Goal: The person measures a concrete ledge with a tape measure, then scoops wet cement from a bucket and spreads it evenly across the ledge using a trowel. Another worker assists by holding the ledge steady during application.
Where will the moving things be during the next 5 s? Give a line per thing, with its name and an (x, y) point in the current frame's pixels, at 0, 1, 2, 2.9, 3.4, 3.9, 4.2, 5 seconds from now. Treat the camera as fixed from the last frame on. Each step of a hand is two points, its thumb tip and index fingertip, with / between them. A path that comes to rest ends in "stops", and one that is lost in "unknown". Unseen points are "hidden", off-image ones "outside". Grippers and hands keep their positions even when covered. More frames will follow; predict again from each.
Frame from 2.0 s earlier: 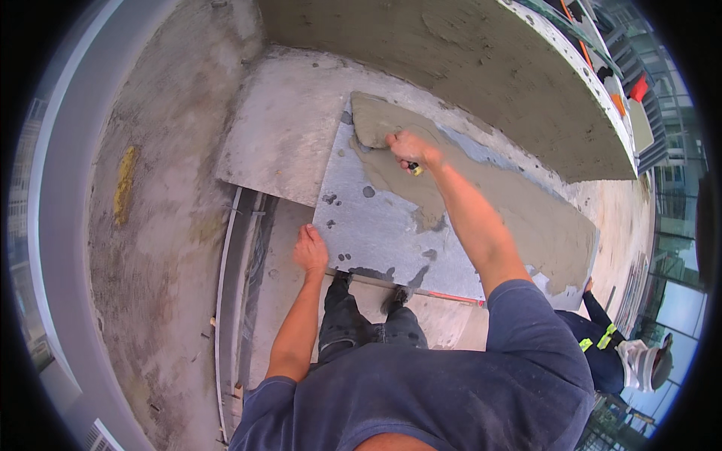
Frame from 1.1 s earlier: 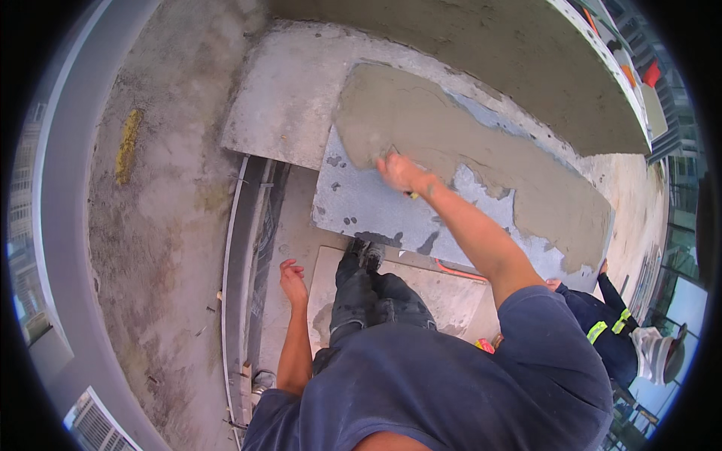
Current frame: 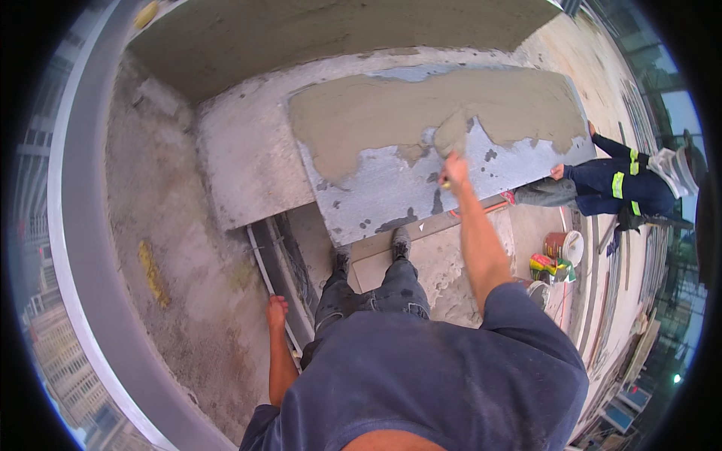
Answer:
large trowel with black and yellow handle: (450, 142) (394, 207) (485, 274) (498, 278) (529, 284) (483, 196) (440, 149) (445, 136)
pointed trowel with green handle: hidden (479, 293) (479, 293) (486, 319) (537, 318) (527, 229) (481, 166) (476, 118)
left hand: (273, 291)/(285, 296) (358, 251)/(361, 245) (480, 275)/(475, 272) (499, 274)/(492, 276) (523, 286)/(518, 295) (471, 213)/(474, 225) (429, 168)/(436, 183) (435, 144)/(419, 163)
right hand: (448, 152)/(442, 169) (393, 234)/(381, 245) (460, 303)/(456, 303) (475, 314)/(472, 315) (523, 326)/(514, 326) (516, 243)/(515, 240) (473, 186)/(478, 187) (486, 140)/(479, 137)

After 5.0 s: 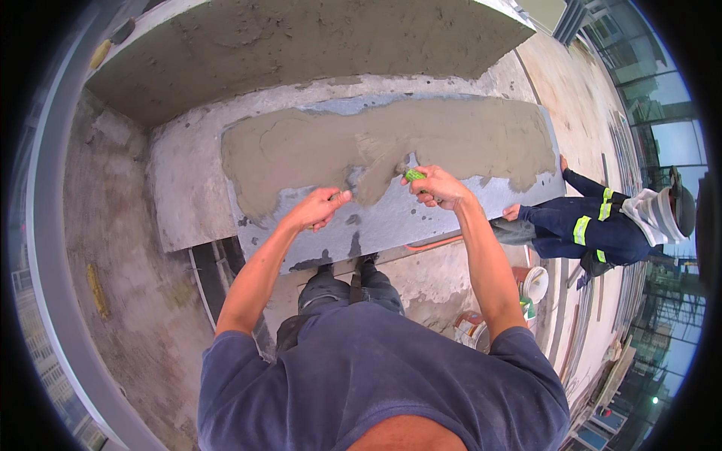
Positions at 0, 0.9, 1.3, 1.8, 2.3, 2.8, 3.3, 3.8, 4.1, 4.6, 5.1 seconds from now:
large trowel with black and yellow handle: (365, 183) (356, 162) (363, 168) (357, 170) (358, 169) (350, 167) (346, 170) (352, 180) (355, 157) (356, 138) (343, 138)
pointed trowel with green handle: (397, 167) (423, 187) (402, 183) (390, 172) (418, 159) (403, 169) (422, 157) (439, 152) (405, 151) (388, 175) (371, 175)
left hand: (350, 193)/(336, 210) (355, 177)/(337, 177) (346, 176)/(338, 174) (337, 187)/(336, 179) (338, 185)/(330, 176) (336, 179)/(340, 191) (333, 183)/(340, 197) (329, 198)/(322, 190) (329, 184)/(332, 165) (326, 168)/(330, 148) (315, 165)/(321, 148)
right hand: (411, 190)/(406, 185) (432, 209)/(438, 217) (405, 213)/(413, 212) (387, 189)/(398, 187) (412, 182)/(419, 185) (397, 197)/(405, 198) (416, 178)/(423, 181) (434, 164)/(437, 166) (405, 173)/(410, 172) (390, 190)/(396, 187) (381, 185)/(387, 183)

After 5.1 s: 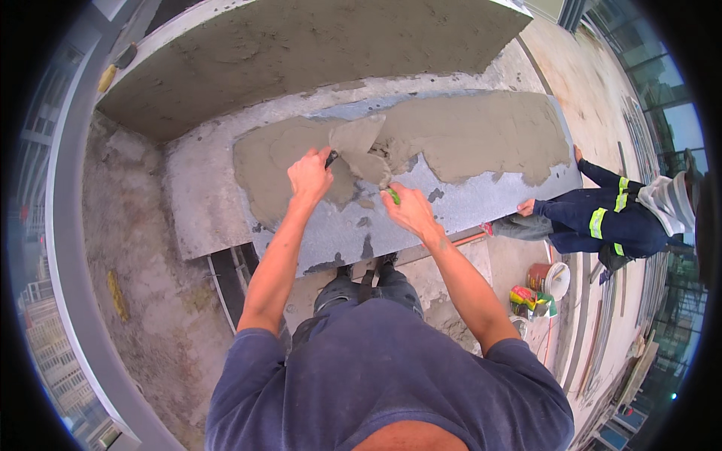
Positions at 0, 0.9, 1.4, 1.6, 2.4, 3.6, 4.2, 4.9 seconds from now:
large trowel with black and yellow handle: (350, 141) (347, 182) (325, 185) (331, 186) (334, 194) (346, 188) (339, 191) (468, 297)
pointed trowel with green handle: (378, 176) (391, 168) (420, 170) (398, 166) (438, 170) (378, 200) (409, 170) (420, 349)
left hand: (324, 169)/(329, 152) (337, 190)/(333, 204) (312, 198)/(320, 211) (318, 198)/(314, 206) (318, 206)/(324, 220) (329, 186)/(342, 197) (317, 206)/(335, 219) (469, 293)/(453, 301)
right hand: (389, 186)/(396, 183) (406, 161)/(414, 184) (436, 175)/(444, 191) (410, 188)/(414, 185) (445, 177)/(433, 196) (388, 217)/(398, 215) (430, 178)/(432, 188) (425, 350)/(417, 354)

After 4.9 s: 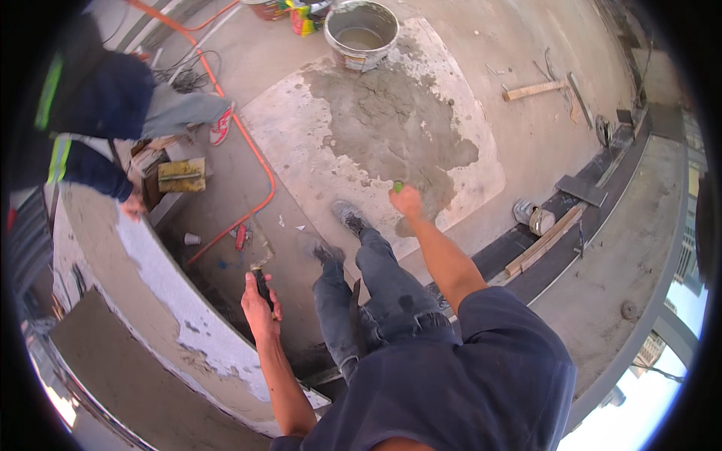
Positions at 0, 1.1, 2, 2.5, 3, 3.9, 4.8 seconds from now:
large trowel with black and yellow handle: (255, 257) (378, 142) (383, 127) (201, 342) (195, 374) (159, 334) (222, 394)
pointed trowel with green handle: (397, 175) (422, 147) stops
left hand: (245, 276)/(268, 279) (300, 185)/(296, 189) (297, 284)/(300, 284) (341, 355)/(343, 350) (332, 393)/(334, 387) (327, 400)/(337, 390) (331, 399)/(332, 391)
right hand: (391, 189)/(399, 193) (367, 155)/(366, 161) (393, 150)/(400, 151) (228, 351)/(234, 344) (209, 372)/(203, 359) (148, 331)/(157, 326) (221, 392)/(225, 381)

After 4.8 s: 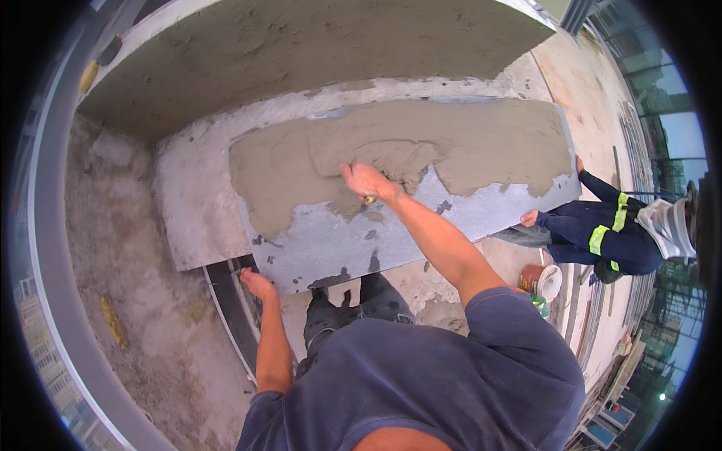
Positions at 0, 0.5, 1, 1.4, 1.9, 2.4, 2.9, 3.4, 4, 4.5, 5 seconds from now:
large trowel with black and yellow handle: (336, 161) (479, 147) (507, 140) (437, 128) (482, 127) (512, 123) (533, 136) (453, 159) (309, 153) (276, 178) (264, 208)
left hand: (242, 272)/(244, 269) (234, 278)/(241, 279) (229, 298)/(234, 301) (236, 301)/(243, 302) (231, 296)/(237, 296) (245, 304)/(242, 308) (244, 286)/(235, 290) (252, 256)/(246, 261) (243, 321)/(250, 322) (241, 331)/(252, 332) (240, 340)/(252, 342)
right hand: (346, 167)/(360, 188) (482, 156)/(490, 161) (506, 142)/(504, 156) (442, 134)/(446, 152) (484, 138)/(491, 139) (520, 132)/(525, 135) (531, 143)/(529, 155) (467, 166)/(464, 177) (315, 165)/(324, 188) (290, 184)/(305, 194) (273, 210)/(289, 210)

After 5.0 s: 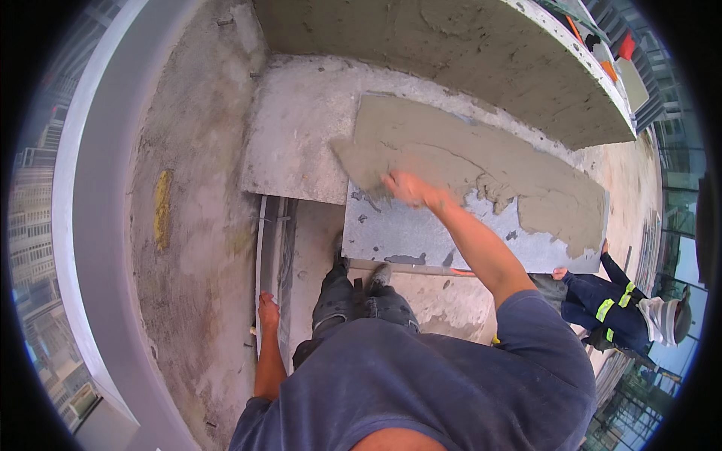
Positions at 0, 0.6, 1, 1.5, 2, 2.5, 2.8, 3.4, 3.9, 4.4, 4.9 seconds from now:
large trowel with black and yellow handle: (370, 167) (375, 182) (413, 229) (435, 198) (389, 237) (384, 223) (368, 177) (511, 220) (396, 209) (356, 213) (440, 227)
left hand: (261, 291)/(271, 297) (280, 322)/(288, 324) (281, 325)/(292, 327) (282, 321)/(293, 323) (282, 315)/(292, 317) (267, 264)/(276, 270) (272, 243)/(281, 250) (321, 228)/(323, 235) (281, 239)/(286, 246) (311, 231)/(313, 237) (329, 225)/(324, 235)
right hand: (384, 172)/(392, 179) (392, 188)/(399, 189) (438, 231)/(444, 227) (439, 208)/(444, 228) (404, 249)/(408, 252) (384, 240)/(383, 250) (366, 200)/(375, 208) (508, 231)/(501, 241) (393, 232)/(394, 243) (350, 239)/(357, 239) (436, 247)/(437, 252)

